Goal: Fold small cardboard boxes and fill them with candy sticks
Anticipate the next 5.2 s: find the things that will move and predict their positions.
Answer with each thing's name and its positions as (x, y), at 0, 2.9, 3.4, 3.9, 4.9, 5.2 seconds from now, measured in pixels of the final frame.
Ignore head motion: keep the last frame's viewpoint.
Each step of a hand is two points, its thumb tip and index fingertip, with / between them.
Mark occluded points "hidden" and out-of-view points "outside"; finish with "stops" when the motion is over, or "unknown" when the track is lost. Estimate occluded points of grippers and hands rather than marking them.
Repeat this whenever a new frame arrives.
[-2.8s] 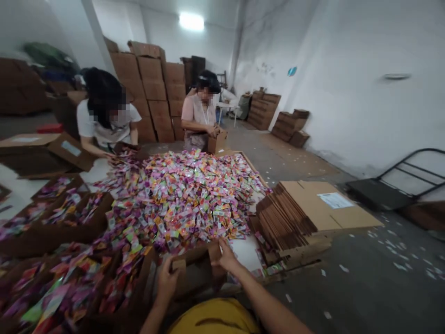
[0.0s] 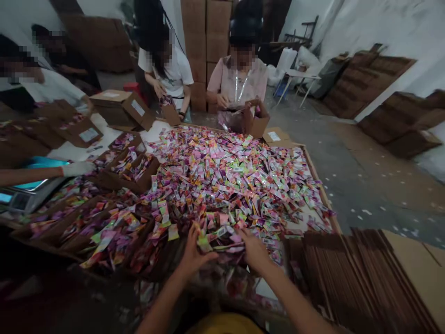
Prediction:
small cardboard box: (219, 264) (164, 248) stops
small cardboard box with white label: (419, 274) (419, 274) outside outside (234, 269) (232, 274)
bunch of candy sticks: (219, 238) (158, 241) stops
left hand: (215, 250)/(206, 227) (149, 283)/(143, 277) (251, 244)/(249, 241) (396, 287)/(364, 256) (220, 279)/(211, 250) unknown
right hand: (245, 251)/(233, 230) (194, 244)/(202, 224) unknown

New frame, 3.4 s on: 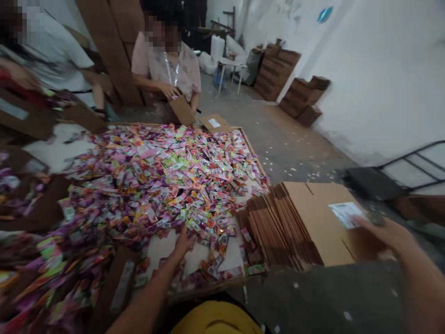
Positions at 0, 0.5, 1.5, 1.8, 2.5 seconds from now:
small cardboard box with white label: (326, 232) (375, 234) (166, 317) (157, 333) (185, 300)
left hand: (199, 233)/(198, 231) (287, 222)/(274, 207) (168, 285)/(157, 259) unknown

